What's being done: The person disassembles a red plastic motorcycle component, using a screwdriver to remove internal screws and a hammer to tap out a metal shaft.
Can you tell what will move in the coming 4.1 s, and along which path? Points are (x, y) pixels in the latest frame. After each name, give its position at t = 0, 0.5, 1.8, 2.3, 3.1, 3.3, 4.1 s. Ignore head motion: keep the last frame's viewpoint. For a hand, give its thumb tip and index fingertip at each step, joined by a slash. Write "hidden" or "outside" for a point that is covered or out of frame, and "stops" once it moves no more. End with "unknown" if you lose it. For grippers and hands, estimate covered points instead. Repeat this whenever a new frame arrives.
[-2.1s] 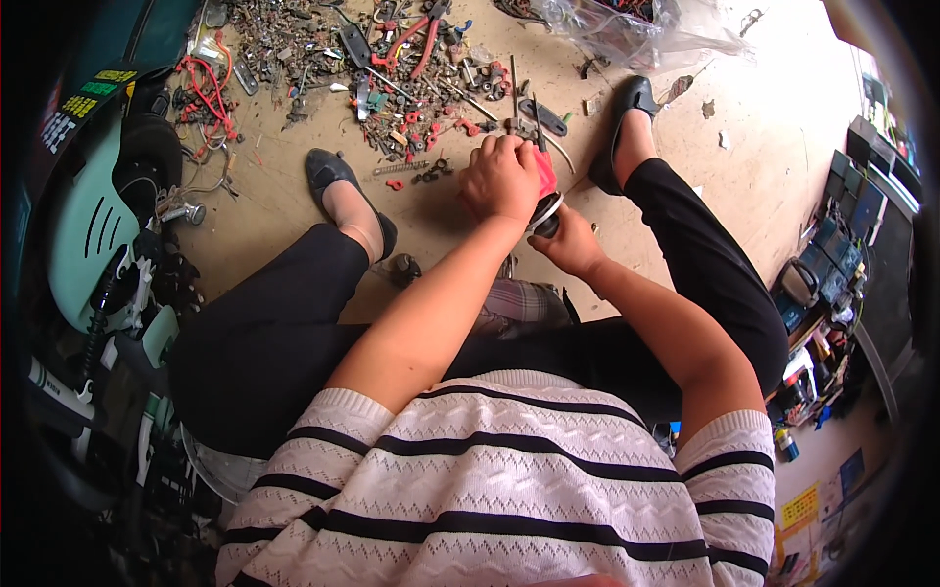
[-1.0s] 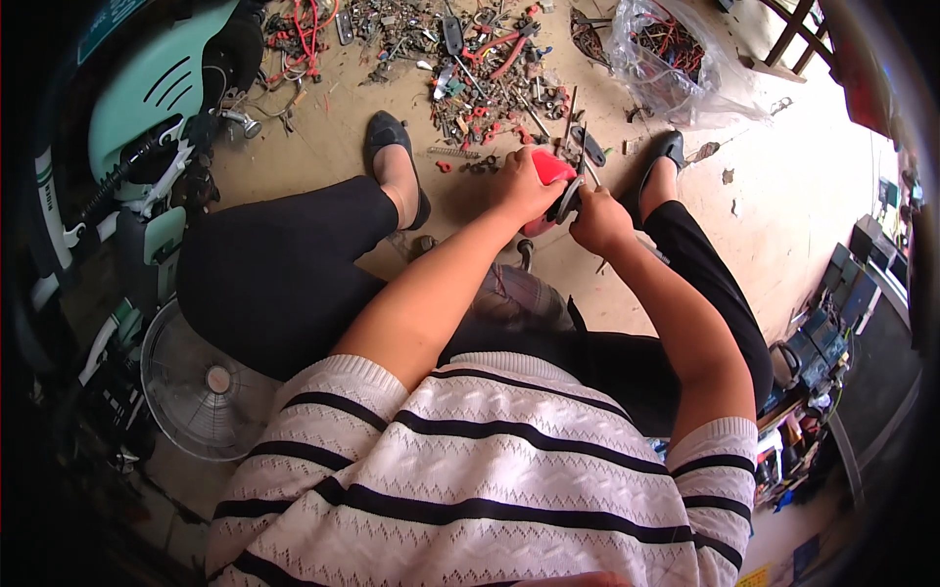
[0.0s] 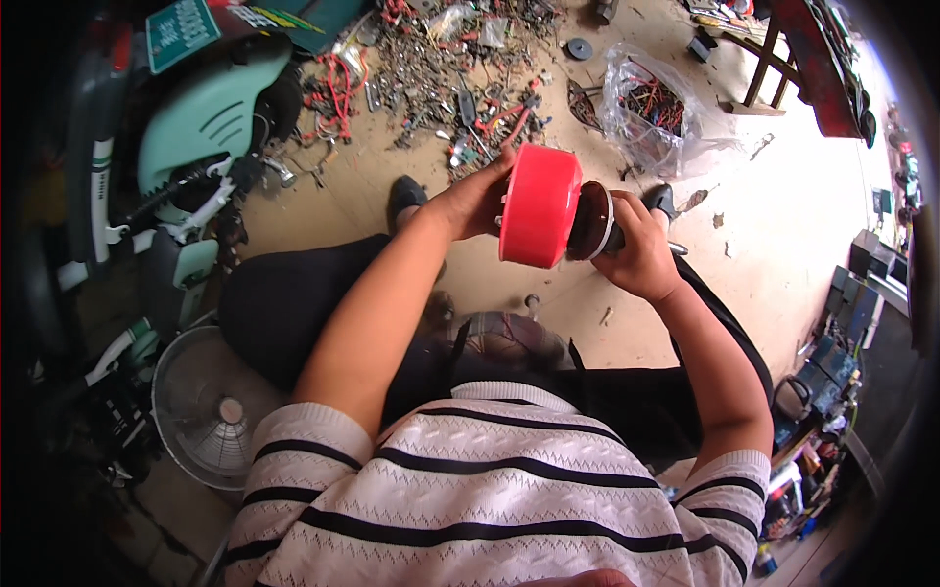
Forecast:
red plastic housing with metal flange and shaft: (549, 208) (502, 237) (516, 179) (500, 186) (519, 204) (514, 204) (508, 211)
left hand: (504, 148)/(544, 170) (466, 221)/(489, 172) (414, 117)/(499, 113) (400, 122)/(487, 120) (436, 167)/(514, 159) (442, 165)/(501, 169) (449, 181)/(481, 172)
right hand: (601, 248)/(603, 208) (577, 260)/(571, 212) (758, 552)/(739, 585) (812, 408)/(797, 438) (648, 117)/(609, 133) (599, 137)/(567, 156) (580, 151)/(552, 166)

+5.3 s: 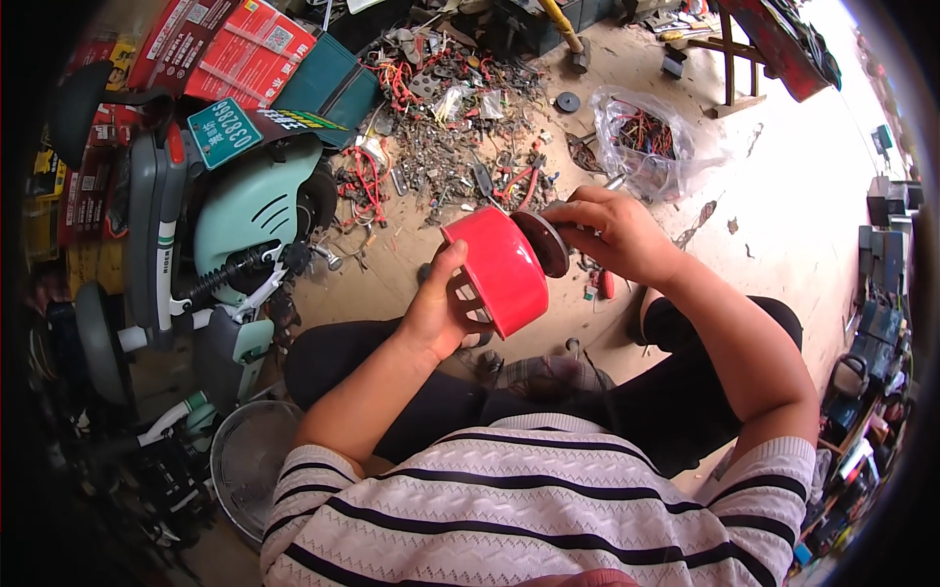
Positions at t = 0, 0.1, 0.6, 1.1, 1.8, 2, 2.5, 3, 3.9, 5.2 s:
red plastic housing with metal flange and shaft: (504, 264) (505, 267) (502, 273) (471, 244) (479, 250) (484, 254) (484, 264) (486, 257) (475, 265) (558, 204)
left hand: (455, 240)/(494, 239) (455, 243)/(495, 241) (444, 246)/(493, 239) (378, 234)/(449, 199) (387, 239)/(456, 205) (402, 243)/(465, 206) (417, 257)/(472, 232) (413, 254)/(464, 221) (359, 251)/(461, 206) (481, 189)/(565, 163)
right hand: (570, 236)/(553, 218) (571, 240)/(557, 224) (573, 220)/(564, 203) (553, 220)/(550, 224) (539, 246)/(543, 254) (548, 247)/(554, 253) (547, 258)/(551, 262) (550, 253)/(560, 240) (564, 248)/(552, 213) (667, 111)/(617, 76)

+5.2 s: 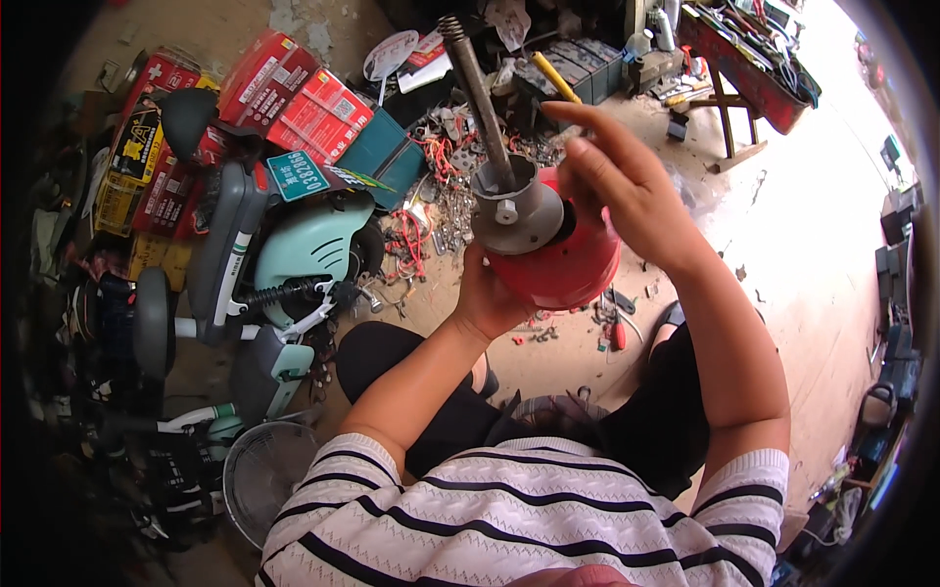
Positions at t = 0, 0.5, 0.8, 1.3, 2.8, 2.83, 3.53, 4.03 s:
red plastic housing with metal flange and shaft: (540, 238) (565, 243) (561, 247) (584, 260) (557, 235) (557, 233) (565, 232) (562, 241)
left hand: (481, 224)/(549, 210) (507, 206)/(577, 199) (515, 215)/(566, 208) (534, 234)/(579, 241) (531, 246)/(521, 235) (529, 245)/(519, 236) (532, 237)/(527, 226) (524, 234)/(528, 253)
right hand: (577, 151)/(554, 136) (603, 190)/(602, 190) (605, 198)/(601, 188) (572, 235)/(574, 178) (540, 259)/(563, 200) (539, 259)/(562, 198) (546, 242)/(574, 198) (544, 250)/(573, 205)

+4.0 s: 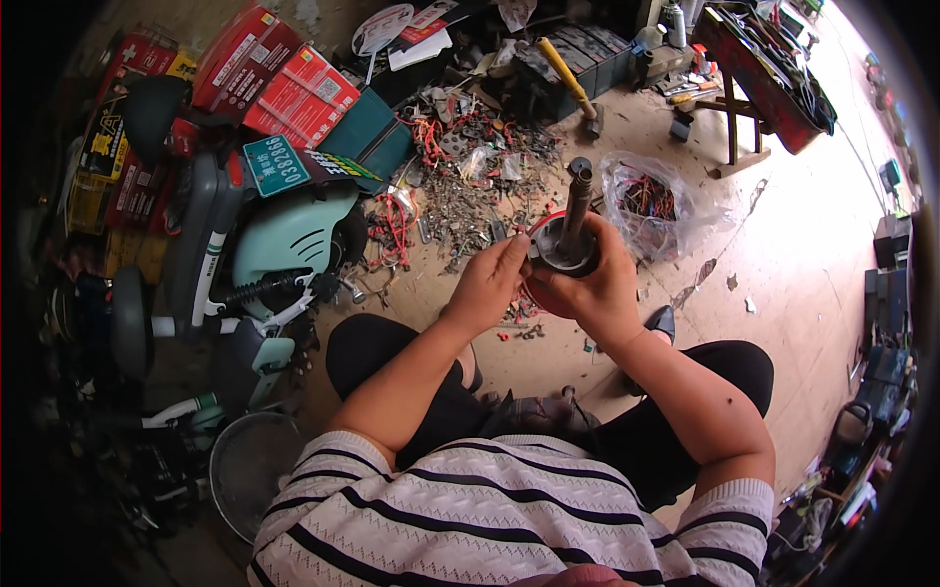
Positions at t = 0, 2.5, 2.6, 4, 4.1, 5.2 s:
red plastic housing with metal flange and shaft: (564, 258) (585, 238) (584, 241) (582, 251) (582, 252) (586, 241)
left hand: (523, 246)/(526, 266) (541, 226)/(542, 253) (545, 228)/(547, 249) (545, 234)/(545, 249) (544, 233)/(546, 251) (543, 241)/(546, 242)
right hand: (545, 269)/(579, 221) (561, 254)/(593, 213) (561, 254)/(595, 213) (567, 251)/(598, 215) (566, 252)/(599, 215) (570, 259)/(602, 213)

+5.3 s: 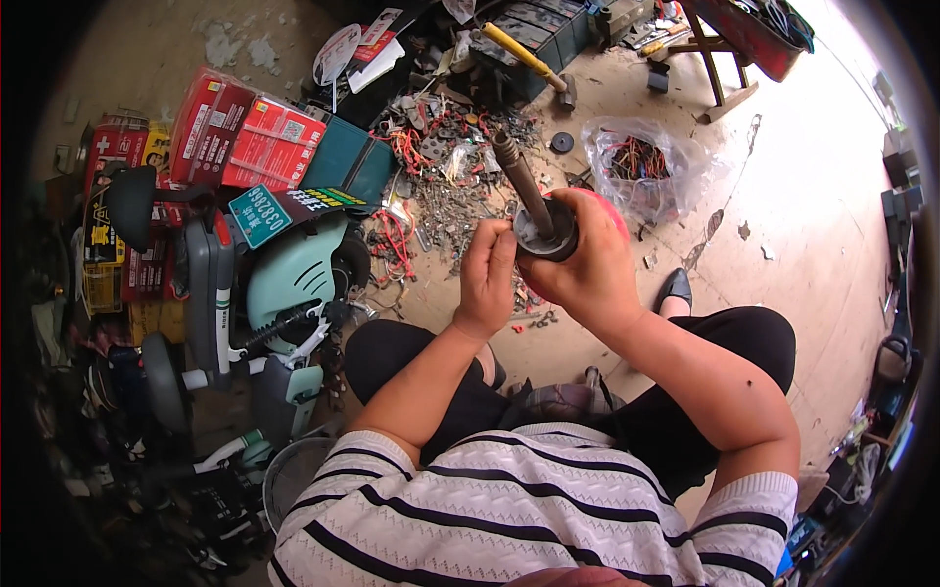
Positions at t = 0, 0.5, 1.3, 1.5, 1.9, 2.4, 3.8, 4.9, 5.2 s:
red plastic housing with metal flange and shaft: (555, 229) (548, 237) (550, 254) (556, 251) (559, 259) (557, 258) (554, 280) (563, 260) (562, 258)
left hand: (508, 235)/(516, 239) (499, 222)/(521, 247) (508, 228)/(518, 257) (526, 253)/(518, 231) (529, 258)/(518, 240) (523, 256)/(518, 256) (520, 286)/(520, 293) (518, 313)/(515, 304) (516, 316)/(522, 296)
right hand: (538, 252)/(560, 196) (529, 250)/(560, 196) (539, 264)/(557, 208) (543, 258)/(566, 204) (546, 266)/(569, 210) (543, 269)/(563, 215) (547, 298)/(557, 238) (549, 303)/(544, 247) (546, 298)/(541, 245)

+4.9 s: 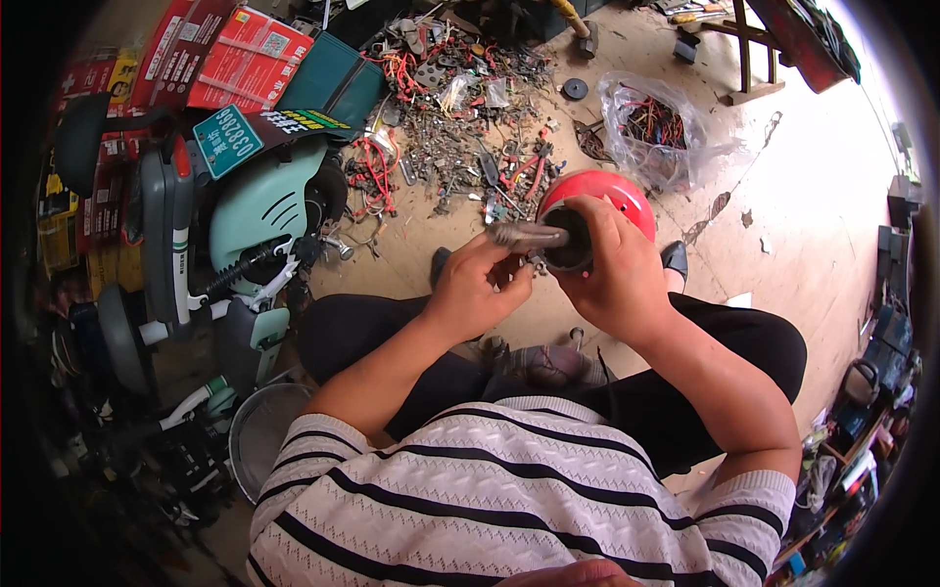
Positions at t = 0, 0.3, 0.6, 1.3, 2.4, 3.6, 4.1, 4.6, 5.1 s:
red plastic housing with metal flange and shaft: (590, 220) (591, 218) (587, 225) (557, 239) (538, 233) (549, 241) (538, 227) (536, 236) (539, 242)
left hand: (527, 272)/(524, 261) (522, 273)/(532, 252) (521, 270)/(530, 263) (538, 249)/(543, 264) (540, 250)/(544, 256) (556, 260)/(557, 248) (551, 248)/(546, 234) (535, 250)/(540, 236) (534, 257)/(539, 244)
right hand: (566, 265)/(573, 202) (564, 260)/(571, 200) (562, 265)/(568, 207) (555, 261)/(561, 210) (544, 253)/(555, 242) (577, 260)/(579, 254) (580, 256)/(576, 249) (565, 259)/(567, 254) (558, 276)/(567, 265)

